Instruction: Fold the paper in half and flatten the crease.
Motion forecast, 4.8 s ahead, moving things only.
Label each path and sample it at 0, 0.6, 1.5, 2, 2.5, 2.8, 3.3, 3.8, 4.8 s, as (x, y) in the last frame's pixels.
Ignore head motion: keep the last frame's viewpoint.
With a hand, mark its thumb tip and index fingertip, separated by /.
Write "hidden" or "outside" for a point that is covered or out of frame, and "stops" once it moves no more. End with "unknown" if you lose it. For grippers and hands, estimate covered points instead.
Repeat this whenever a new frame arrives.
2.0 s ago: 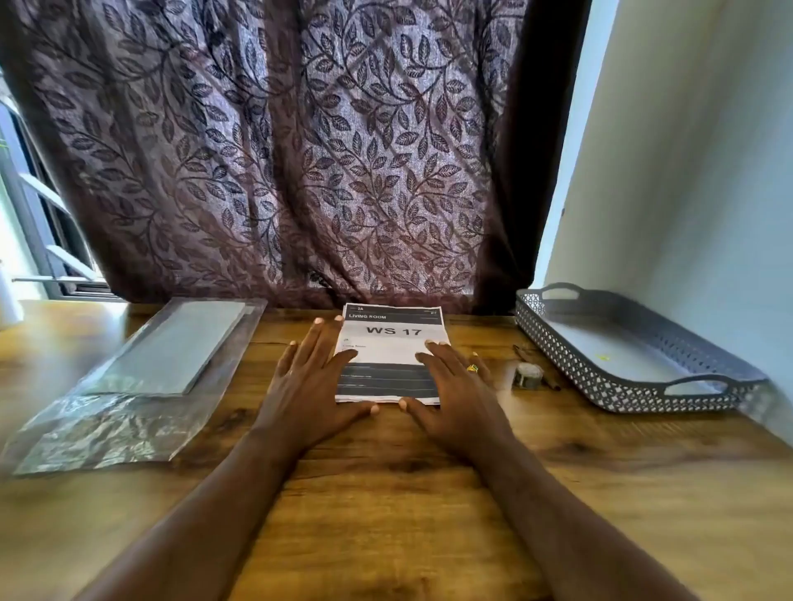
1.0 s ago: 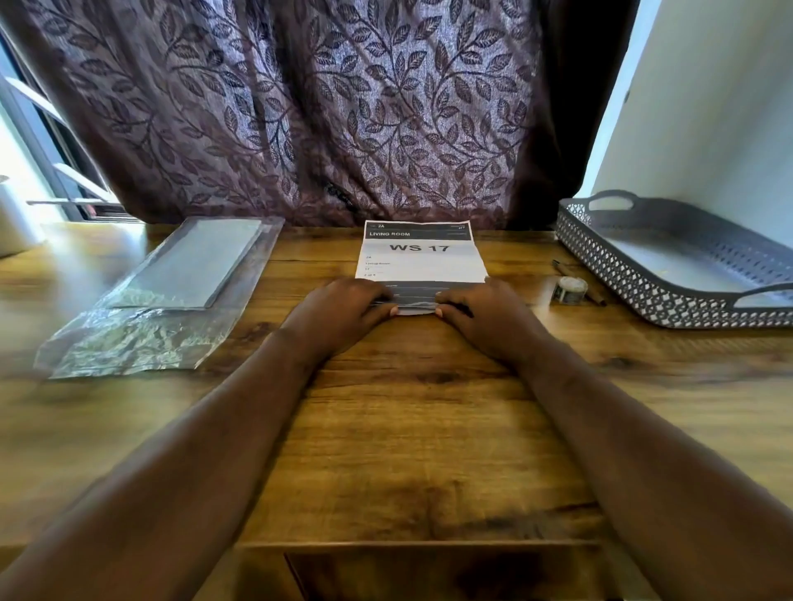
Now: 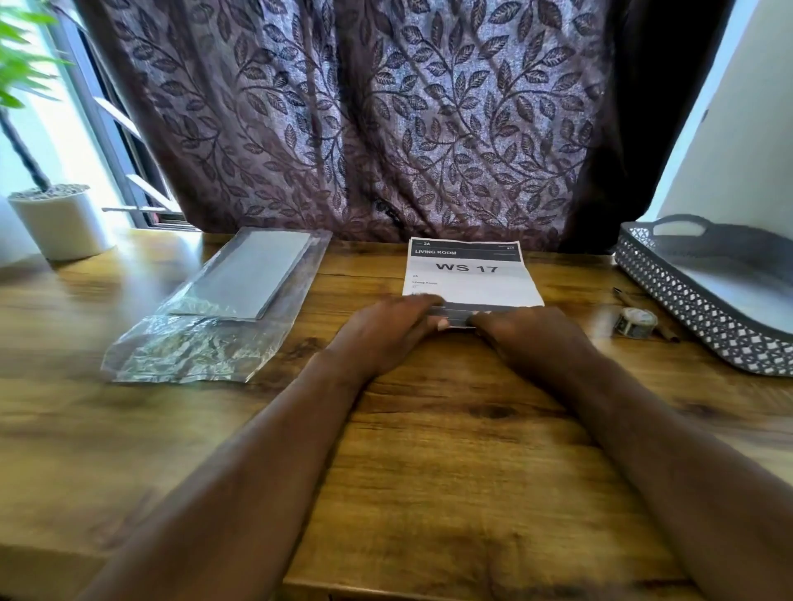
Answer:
printed WS 17 paper sheet: (471, 281) (473, 323) (478, 364) (473, 372) (487, 380) (473, 371) (469, 371) (475, 368) (478, 340)
stack of printed papers: (471, 286) (473, 342) (501, 364) (501, 351) (510, 354) stops
left hand: (440, 314)/(441, 300) (409, 299)/(409, 278) (408, 281)/(404, 265) (409, 287)/(410, 273) (406, 276)/(404, 285) (407, 267)/(402, 277) (408, 268)/(406, 261) (399, 272)/(402, 254) (414, 254)/(421, 254)
right hand: (479, 327)/(460, 307) (502, 392)/(473, 362) (537, 293)/(545, 316) (528, 296)/(540, 301) (535, 293)/(540, 296) (535, 293)/(538, 297) (539, 290)/(538, 293) (528, 287)/(538, 287) (553, 261)/(546, 256)

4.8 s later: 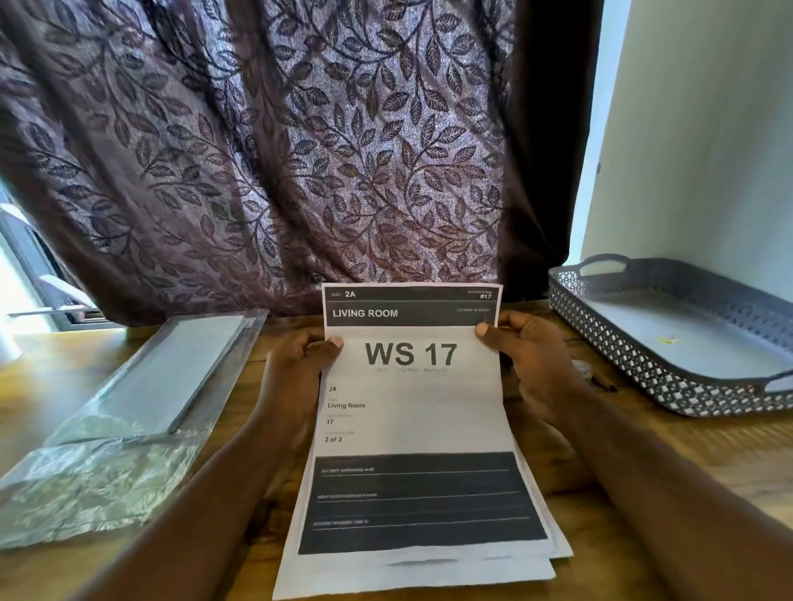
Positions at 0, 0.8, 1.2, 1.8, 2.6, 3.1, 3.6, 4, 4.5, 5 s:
printed WS 17 paper sheet: (416, 421) (421, 434) (421, 428) (431, 451) (393, 417) (388, 439) (412, 407) (425, 394) (420, 377) (415, 403)
left hand: (337, 338)/(346, 336) (322, 323)/(345, 335) (354, 346)/(354, 343) (374, 341)/(383, 336) (334, 315)/(338, 310) (402, 339)/(408, 341) (327, 323)/(330, 326) (327, 321)/(330, 323) (332, 337)/(341, 328) (343, 345)/(343, 340)
right hand: (480, 326)/(474, 321) (493, 324)/(470, 336) (466, 330)/(463, 317) (417, 348)/(415, 351) (468, 327)/(461, 323) (432, 335)/(431, 333) (481, 320)/(480, 317) (476, 339)/(472, 320) (486, 329)/(473, 312) (481, 330)/(463, 341)

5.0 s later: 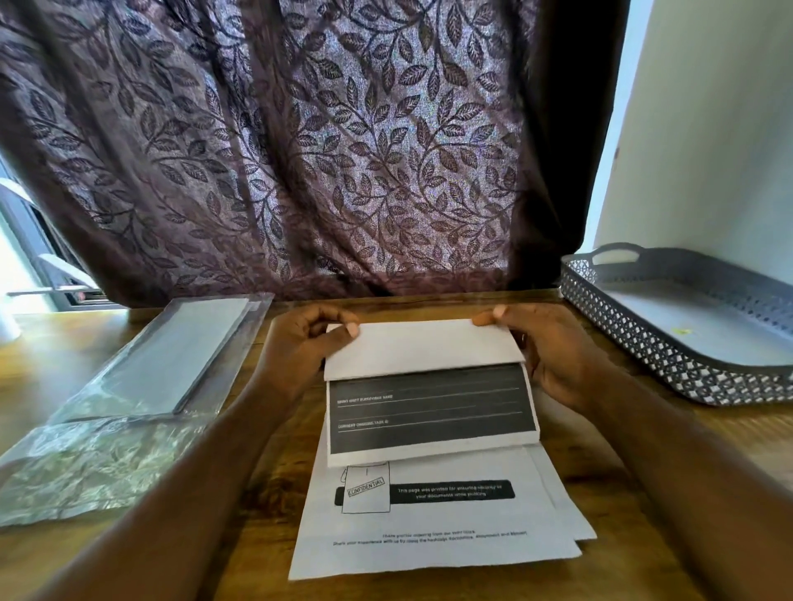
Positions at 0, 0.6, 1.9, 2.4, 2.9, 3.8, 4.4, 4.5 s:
printed WS 17 paper sheet: (429, 387) (434, 396) (410, 380) (406, 381) (430, 365) (413, 300) (429, 321) (430, 316)
left hand: (355, 326)/(355, 321) (389, 331)/(393, 329) (373, 319)/(378, 290) (397, 320)/(400, 320) (340, 309)/(346, 312) (338, 312)/(351, 301) (366, 323)/(369, 306) (369, 321)/(369, 304)
right hand: (497, 314)/(478, 325) (443, 334)/(433, 323) (467, 315)/(465, 313) (464, 313)/(466, 312) (502, 300)/(502, 298) (498, 336)/(479, 305) (496, 311)/(487, 299) (501, 301)/(490, 295)

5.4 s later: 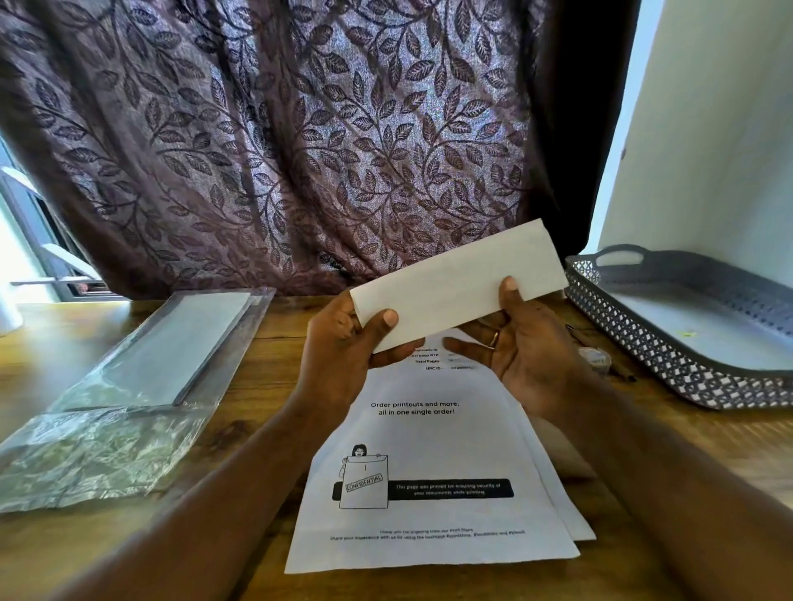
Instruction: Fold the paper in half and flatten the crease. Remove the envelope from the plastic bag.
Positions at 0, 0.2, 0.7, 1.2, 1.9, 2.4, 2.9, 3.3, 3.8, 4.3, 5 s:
printed WS 17 paper sheet: (458, 284) (445, 287) (419, 300) (376, 291) (413, 288) (428, 322) (424, 365) (423, 379) stops
left hand: (393, 313)/(391, 284) (380, 308)/(379, 285) (331, 281)/(344, 284) (417, 321)/(425, 305) (334, 282)/(354, 284) (344, 313)/(353, 315) (359, 349)/(352, 356) (359, 347)/(353, 336) (250, 391)/(256, 366) (60, 472)/(7, 417) (40, 473)/(1, 404)
right hand: (505, 283)/(476, 277) (520, 278)/(490, 277) (490, 333)/(470, 341) (448, 331)/(426, 333) (485, 329)/(460, 331) (500, 320)/(477, 333) (484, 349)/(497, 351) (486, 334)/(489, 339) (260, 408)/(256, 389) (76, 485)/(76, 467) (78, 413)/(113, 396)

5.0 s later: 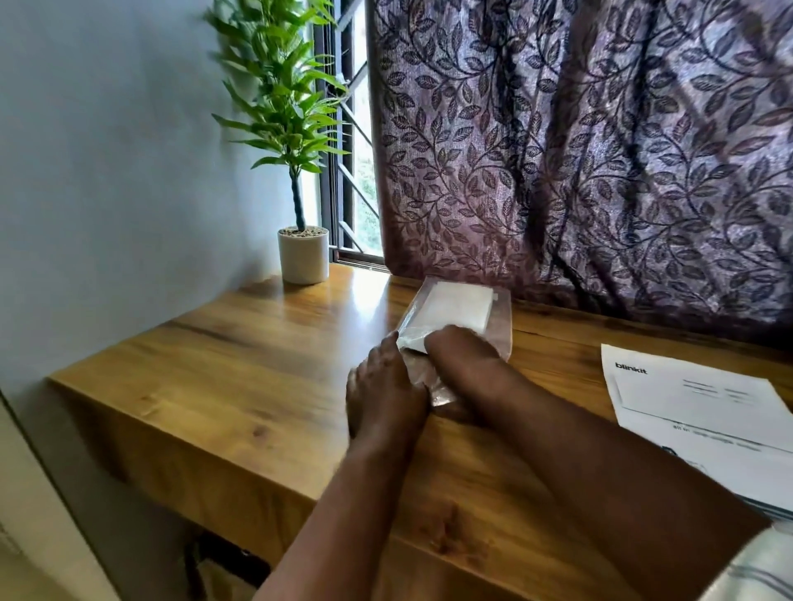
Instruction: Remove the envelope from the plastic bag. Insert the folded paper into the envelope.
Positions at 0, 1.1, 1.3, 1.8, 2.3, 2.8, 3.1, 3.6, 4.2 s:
white envelope with yellow strip: (451, 313) (461, 336) (459, 337) (474, 326) (666, 283) (674, 356) (646, 334) (656, 409) (623, 416)
left hand: (419, 383)/(394, 330) (430, 358)/(404, 326) (430, 370)/(412, 334) (413, 370)/(413, 354) (514, 287)/(506, 282) (709, 247)/(708, 241) (610, 288)/(592, 259) (642, 358)/(598, 341) (562, 358)/(565, 360)
right hand: (427, 350)/(433, 345) (456, 392)/(450, 366) (473, 384)/(458, 365) (545, 316)/(538, 306) outside (792, 349)/(763, 324) (767, 388)/(747, 365) outside/(786, 376) outside/(774, 393)

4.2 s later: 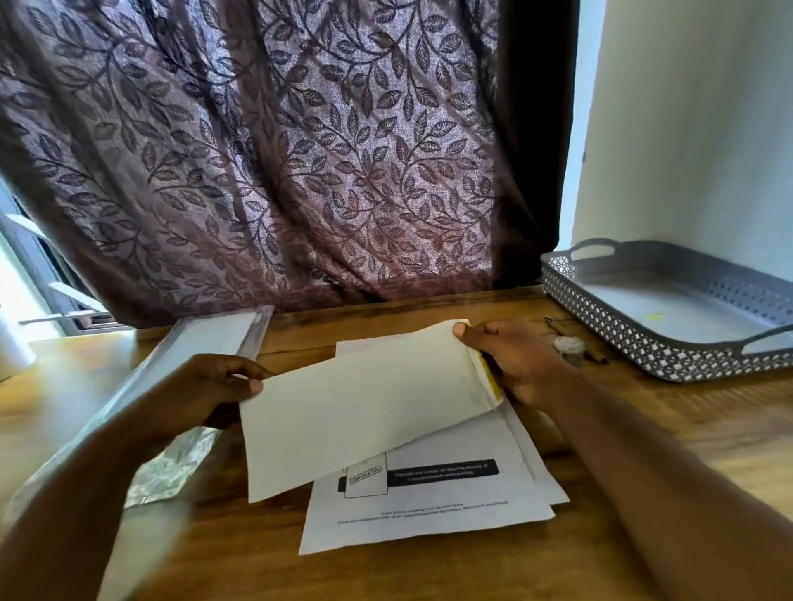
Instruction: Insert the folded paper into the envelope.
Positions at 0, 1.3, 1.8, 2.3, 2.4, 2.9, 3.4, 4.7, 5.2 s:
printed WS 17 paper sheet: (444, 370) (444, 370) hidden hidden hidden hidden hidden (430, 380) (457, 335)
white envelope with yellow strip: (369, 406) (363, 429) (357, 435) (352, 436) (354, 436) (346, 392) (345, 365) (314, 364) (312, 358)
left hand: (260, 386)/(269, 385) (389, 346)/(391, 342) (378, 345)/(381, 339) (377, 355)/(378, 354) (380, 356)/(382, 353) (404, 345)/(389, 319) (404, 404)/(400, 301) (356, 385)/(339, 288) (367, 388)/(332, 282)
right hand: (453, 327)/(452, 346) (432, 343)/(448, 348) (409, 368)/(421, 365) (425, 355)/(425, 364) (420, 360)/(422, 367) (427, 351)/(410, 359) (428, 325)/(411, 317) (451, 387)/(457, 352) (479, 314)/(489, 315)

